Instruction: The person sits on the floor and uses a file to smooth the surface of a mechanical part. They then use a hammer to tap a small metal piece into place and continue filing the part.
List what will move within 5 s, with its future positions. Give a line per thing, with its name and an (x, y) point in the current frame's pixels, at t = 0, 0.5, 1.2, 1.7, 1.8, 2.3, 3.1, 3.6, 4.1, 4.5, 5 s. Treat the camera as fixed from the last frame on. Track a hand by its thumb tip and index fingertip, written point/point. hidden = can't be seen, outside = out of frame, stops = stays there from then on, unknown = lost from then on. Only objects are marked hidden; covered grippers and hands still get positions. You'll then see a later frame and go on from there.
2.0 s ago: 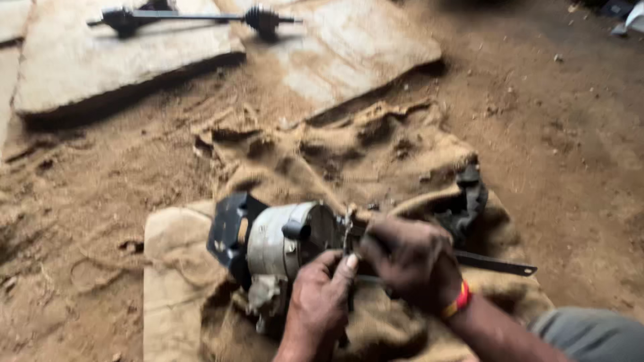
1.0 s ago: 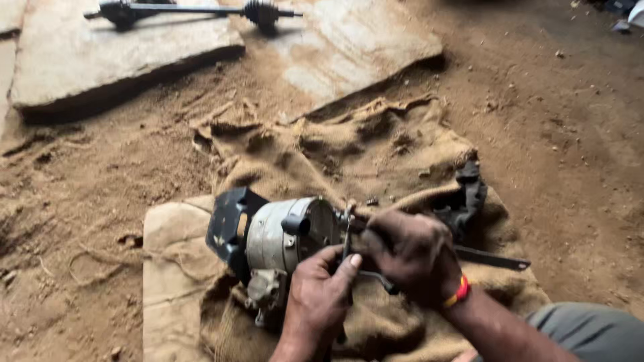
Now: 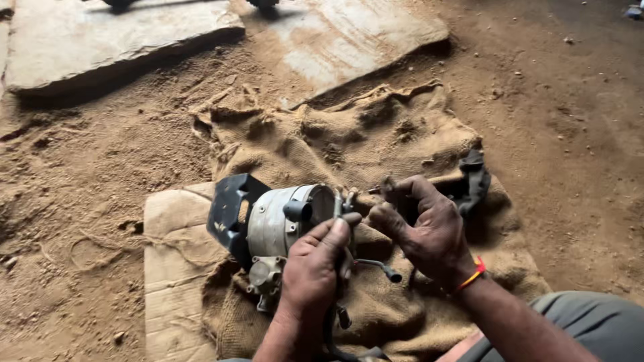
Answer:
flat hacksaw blade: (404, 209) (409, 256) (417, 247) (434, 233) (427, 229) (422, 232) (448, 228) (451, 230) (448, 226) (442, 240) (436, 238)
long bent metal pipe with brass fitting: (334, 271) (350, 273) (366, 266) (359, 274) (360, 272) (357, 273) (356, 271) (353, 271) stops
left hand: (343, 223)/(363, 218) (363, 232)/(383, 237) (381, 245)/(396, 237) (367, 237)/(378, 219) (368, 240)/(373, 218) (367, 240)/(366, 211) (366, 243)/(363, 212) (365, 243)/(365, 215) (363, 239)/(362, 213) (358, 234)/(363, 210) (351, 233)/(361, 206)
right hand: (375, 215)/(387, 204) (385, 213)/(369, 206) (391, 199)/(383, 211) (389, 198)/(401, 219) (399, 187)/(402, 207) (389, 198)/(391, 213) (380, 208)/(380, 201) (379, 207)/(372, 200) (376, 209)/(372, 199) (364, 213)/(364, 203) (376, 213)/(370, 199)

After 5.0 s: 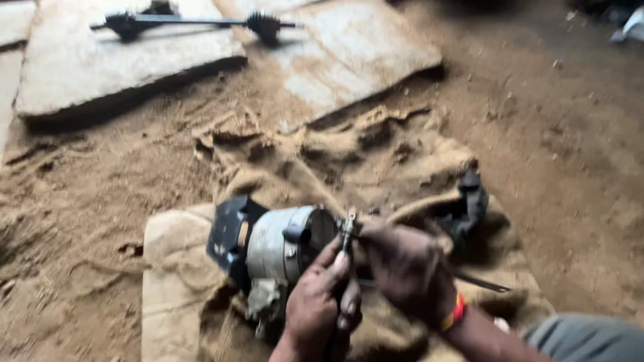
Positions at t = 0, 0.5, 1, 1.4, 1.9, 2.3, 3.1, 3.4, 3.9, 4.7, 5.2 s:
flat hacksaw blade: (429, 261) (426, 259) (423, 262) (433, 251) (443, 248) (440, 272) (448, 259) (442, 250) (434, 264) (436, 263) (435, 252)
left hand: (343, 256)/(353, 228) (339, 255)/(352, 229) (336, 257)/(352, 234) (360, 263)/(369, 249) (347, 266)/(341, 236) (331, 277)/(329, 235) (333, 272)/(332, 239) (332, 275)/(333, 243) (344, 272)/(339, 253) (345, 267)/(336, 247) (338, 255)/(339, 270)
right hand: (368, 237)/(361, 222) (371, 237)/(361, 226) (368, 237)/(359, 222) (374, 229)/(371, 219) (368, 231)/(365, 221) (359, 240)/(356, 229) (361, 236)/(359, 227) (373, 240)/(370, 234) (370, 246)/(361, 239) (357, 244)/(358, 231) (376, 222)/(373, 218)

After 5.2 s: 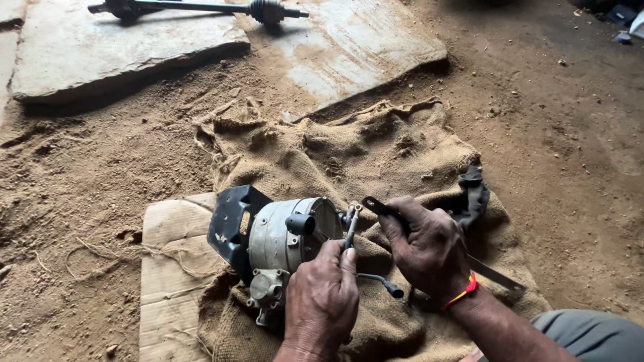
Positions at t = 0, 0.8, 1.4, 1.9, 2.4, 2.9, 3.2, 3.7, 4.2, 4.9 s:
flat hacksaw blade: (443, 246) (441, 248) (416, 245) (416, 241) (425, 243) (442, 240) (437, 249) (428, 251) (420, 248) (415, 245)
long bent metal pipe with brass fitting: (339, 282) (344, 282) (355, 289) (356, 285) (348, 279) (348, 283) (348, 286) (347, 290) (345, 293) (343, 287)
left hand: (345, 247)/(344, 262) (352, 250)/(363, 260) (367, 255)/(382, 266) (368, 256)/(366, 274) (354, 250)/(358, 270) (352, 251)/(359, 271) (347, 249)/(359, 264) (348, 250)/(357, 268) (347, 248)/(357, 267) (343, 243)/(358, 259)
right hand: (384, 215)/(381, 211) (381, 225)/(371, 216) (376, 217)/(372, 222) (377, 213)/(378, 224) (382, 216)/(374, 212) (378, 223)/(369, 211) (379, 225)/(365, 212) (371, 224)/(362, 221) (362, 222)/(357, 212) (361, 223)/(353, 207)

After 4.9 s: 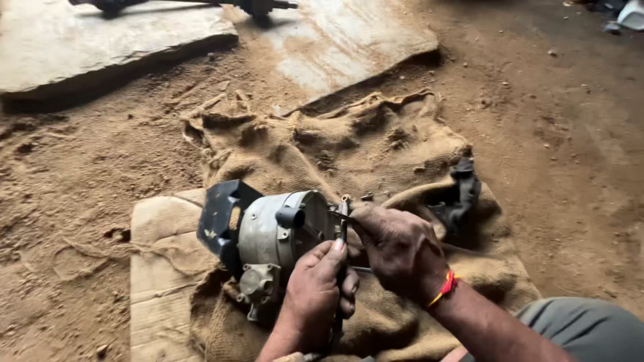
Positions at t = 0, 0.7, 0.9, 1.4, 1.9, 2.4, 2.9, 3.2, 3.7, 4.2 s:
flat hacksaw blade: (413, 238) (427, 238) (433, 242) (451, 245) (441, 249) (430, 241) (423, 246) (420, 240) (419, 271) (419, 271)
long bent metal pipe with brass fitting: (340, 282) (346, 302) (348, 300) (359, 303) (354, 285) (343, 301) (340, 305) (340, 300) (330, 303) (337, 300)
left hand: (340, 237)/(356, 252) (360, 256)/(364, 263) (362, 261)/(367, 268) (370, 264)/(376, 270) (364, 255)/(368, 263) (339, 264)/(361, 266) (337, 267)/(359, 268) (337, 267)/(359, 270) (328, 271)/(351, 266) (340, 272)/(359, 270)
right hand: (357, 217)/(349, 200) (374, 224)/(370, 214) (379, 231)/(370, 216) (390, 233)/(384, 225) (395, 226)/(384, 220) (388, 223)/(377, 210) (378, 238)/(370, 224) (391, 208)/(388, 215) (410, 193)/(410, 188) (442, 197)/(454, 186)

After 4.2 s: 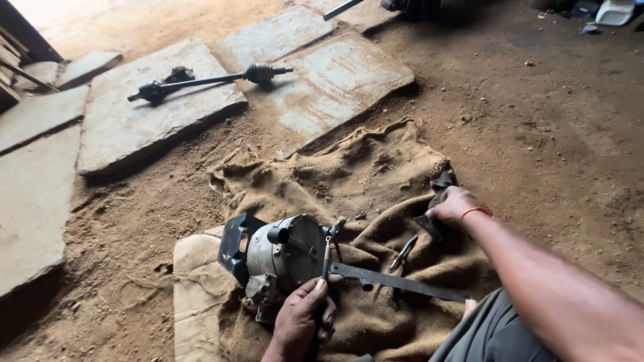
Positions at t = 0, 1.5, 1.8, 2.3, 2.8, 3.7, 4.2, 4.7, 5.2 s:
long bent metal pipe with brass fitting: (320, 305) (330, 309) (326, 291) (324, 242) (321, 235) (321, 252) (296, 260) (321, 260) (354, 221)
dark rag: (441, 201) (363, 273) (392, 249) (400, 243) (399, 248) (412, 209) (389, 229) (406, 230) (472, 169)
left hand: (321, 281)/(339, 279) (339, 296)/(351, 299) (305, 286)/(322, 283) (277, 267)/(276, 248) (266, 264)/(272, 253) (275, 280)/(275, 267) (253, 291)/(255, 280) (283, 295)/(276, 278) (328, 233)/(337, 240)
right hand: (432, 214)/(444, 203) (355, 276)/(345, 266) (373, 241)/(369, 242) (375, 202)/(371, 205) (371, 202)/(368, 204) (404, 172)/(402, 174) (371, 219)/(356, 216) (387, 187)/(377, 192) (501, 130)/(492, 128)

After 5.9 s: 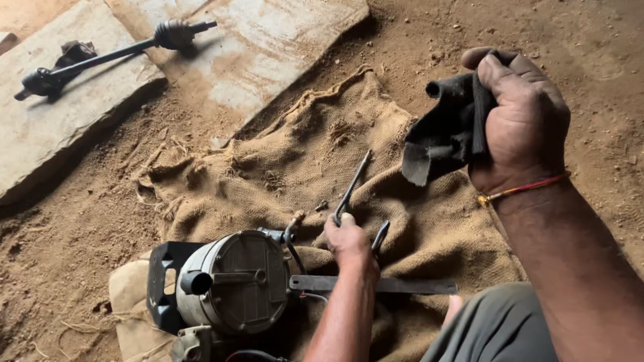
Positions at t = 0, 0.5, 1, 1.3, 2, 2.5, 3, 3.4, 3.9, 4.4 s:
flat hacksaw blade: (374, 285) (374, 285) (374, 285) (374, 285) (380, 282) (346, 262) (295, 282) (256, 292) (277, 286) (289, 284)
dark rag: (448, 123) (420, 169) (423, 190) (406, 205) (407, 224) stops
short dark pipe with brass fitting: (289, 237) (295, 240) (281, 254) (275, 291) (266, 292) (187, 263) (210, 262) stops
left hand: (347, 220)/(351, 223) (296, 226)/(291, 222) (281, 235)/(282, 227) (261, 271)/(270, 260) (258, 299)/(260, 278) (186, 251)/(191, 242) (204, 263)/(213, 261) (199, 261)/(206, 261) stops
right hand: (493, 66)/(475, 61) (420, 110)/(406, 111) (395, 158)/(400, 151) (375, 191)/(378, 170) (335, 272)/(333, 246) (308, 246)/(300, 232) (273, 277)/(258, 231) (226, 263)/(193, 229) (252, 265)/(229, 228) (265, 274)/(243, 233)

